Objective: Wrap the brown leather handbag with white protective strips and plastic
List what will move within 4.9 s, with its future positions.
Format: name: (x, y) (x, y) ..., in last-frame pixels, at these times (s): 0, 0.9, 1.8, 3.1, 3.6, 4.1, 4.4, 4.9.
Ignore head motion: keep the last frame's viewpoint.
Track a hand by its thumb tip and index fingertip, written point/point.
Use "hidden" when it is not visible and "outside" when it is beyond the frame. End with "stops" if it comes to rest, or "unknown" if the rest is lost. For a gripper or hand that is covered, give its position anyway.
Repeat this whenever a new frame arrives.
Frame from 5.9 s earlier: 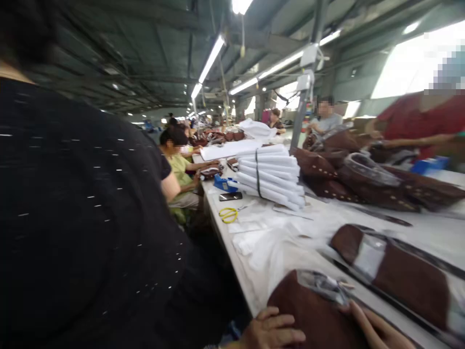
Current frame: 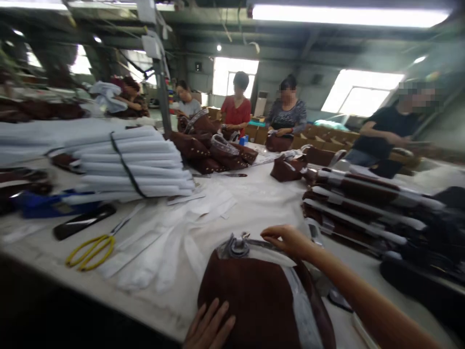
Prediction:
brown leather handbag: (260, 301) (260, 301) (260, 301) (260, 301) (261, 287) (254, 222) (248, 219) (254, 226)
white protective strip: hidden (187, 251) (189, 241) (217, 233) (317, 238) (306, 272) (301, 289) (256, 299)
right hand: (264, 239)/(258, 239) (191, 230)/(191, 225) (199, 222)/(197, 224) (229, 216)/(223, 214) (313, 227)/(299, 218) unknown

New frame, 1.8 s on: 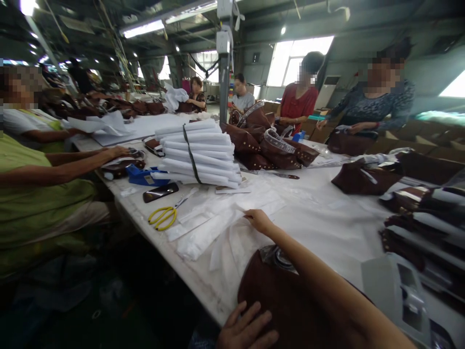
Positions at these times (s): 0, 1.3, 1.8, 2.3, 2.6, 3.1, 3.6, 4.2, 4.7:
brown leather handbag: (294, 305) (294, 305) (312, 314) (312, 235) (305, 230) (313, 240) (302, 237) (295, 233) (325, 269)
white protective strip: (234, 233) (264, 235) (449, 302) (402, 337) outside (304, 325) (285, 292) (286, 282) (290, 305)
left hand: (266, 344)/(274, 336) (256, 344)/(276, 337) (248, 325)/(279, 322) (272, 265)/(275, 239) (271, 264)/(272, 237) (270, 270)/(273, 244) (264, 268)/(264, 243) (260, 265)/(257, 241) (269, 289)/(281, 269)
right hand: (245, 217)/(243, 219) (281, 221)/(273, 216) (441, 282)/(402, 256) unknown

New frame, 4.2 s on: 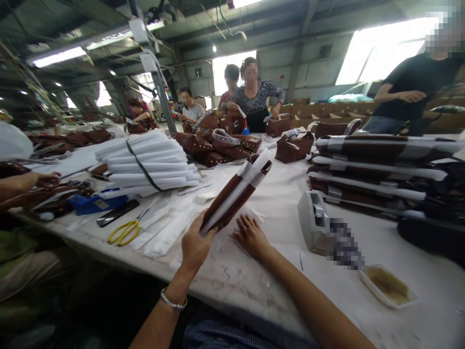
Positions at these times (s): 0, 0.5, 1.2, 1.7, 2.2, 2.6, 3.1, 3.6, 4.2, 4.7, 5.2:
brown leather handbag: (235, 195) (257, 210) (260, 235) (262, 250) stops
white protective strip: (246, 238) (250, 250) (250, 250) (245, 237) (240, 224) (237, 214) (230, 206) (230, 221) (231, 247) (236, 262) (239, 257)
left hand: (213, 227)/(207, 209) (224, 241)/(227, 221) (224, 261)/(239, 250) (224, 279)/(238, 272) (224, 278)/(237, 270) (225, 278)/(238, 270) (225, 278)/(237, 270) (225, 277)/(237, 269) (228, 280)/(235, 269) (225, 276)/(230, 267) (228, 272)/(242, 259)
right hand: (235, 234)/(238, 220) (263, 256)/(255, 250) (259, 246)/(255, 247) (250, 221)/(252, 225) (255, 222)/(252, 222) (241, 209)/(243, 210) (239, 189)/(236, 183) (227, 227)/(226, 225) (236, 262)/(227, 261) (246, 287)/(231, 285) (234, 245)/(231, 229)

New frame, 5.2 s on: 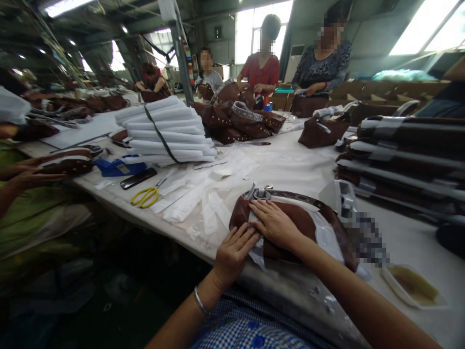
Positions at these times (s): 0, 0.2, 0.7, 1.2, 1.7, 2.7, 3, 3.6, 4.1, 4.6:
brown leather handbag: (291, 228) (291, 228) (273, 220) (271, 206) stops
white protective strip: (256, 233) (254, 232) (240, 230) (247, 212) (249, 220) (251, 217) stops
left hand: (243, 245)/(259, 235) (240, 244)/(257, 235) (230, 242)/(246, 231) (236, 230)/(251, 217) (239, 229)/(252, 217) (242, 230)/(251, 218) (241, 231)/(251, 218) (251, 234)/(252, 219) stops
right hand: (252, 221)/(249, 206) (247, 221)/(246, 212) (236, 214)/(236, 202) (276, 248)/(274, 236) (261, 259)/(261, 250) (263, 241)/(253, 239) (264, 243)/(253, 239) (278, 256)/(261, 249) (265, 258)/(253, 253) (268, 263)/(251, 257)

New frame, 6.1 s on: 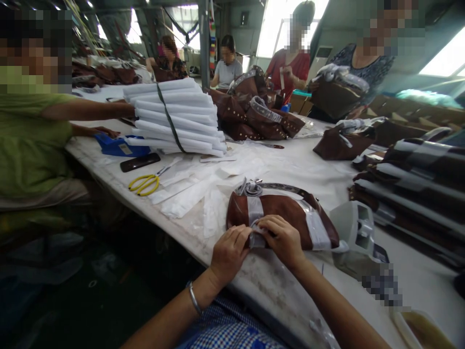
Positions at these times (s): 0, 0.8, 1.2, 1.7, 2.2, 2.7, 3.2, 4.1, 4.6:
piece of clear tape: hidden hidden hidden hidden (381, 267) (376, 283) (305, 255) (253, 223) (256, 222)
left hand: (245, 243)/(251, 230) (247, 254)/(262, 234) (248, 254)/(263, 232) (245, 251)/(266, 233) (246, 250)/(265, 232) (246, 251)/(264, 232) (249, 245)/(254, 214) (249, 245)/(253, 221) (251, 248)/(261, 234)
right hand: (261, 228)/(257, 228) (263, 217)/(264, 222) (295, 220)/(292, 216) unknown

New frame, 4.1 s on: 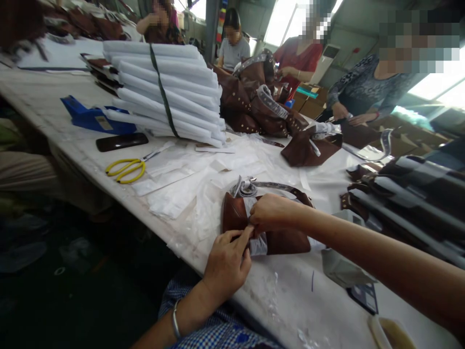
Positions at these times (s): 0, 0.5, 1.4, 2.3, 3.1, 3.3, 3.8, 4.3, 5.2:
brown leather handbag: (270, 223) (270, 223) (283, 224) (286, 236) (290, 241) (286, 242) (298, 249) (303, 250) (295, 240)
white protective strip: (256, 233) (256, 227) (261, 226) (259, 247) (264, 263) (262, 263) (273, 265) (274, 269) (257, 251)
left hand: (246, 252)/(253, 227) (248, 256)/(260, 242) (262, 255)/(268, 233) (242, 251)/(232, 217) (240, 241)/(233, 219) (246, 247)/(234, 208) (267, 223)/(246, 175) (255, 250)/(256, 244) (237, 231)/(246, 223)
right hand: (256, 231)/(259, 226) (252, 214)/(259, 204) (271, 214)/(260, 205) (353, 255)/(364, 238) (320, 262)/(320, 250) (287, 246)/(286, 233) (298, 247)/(292, 244) (299, 253)/(294, 247) (285, 236)/(282, 227)

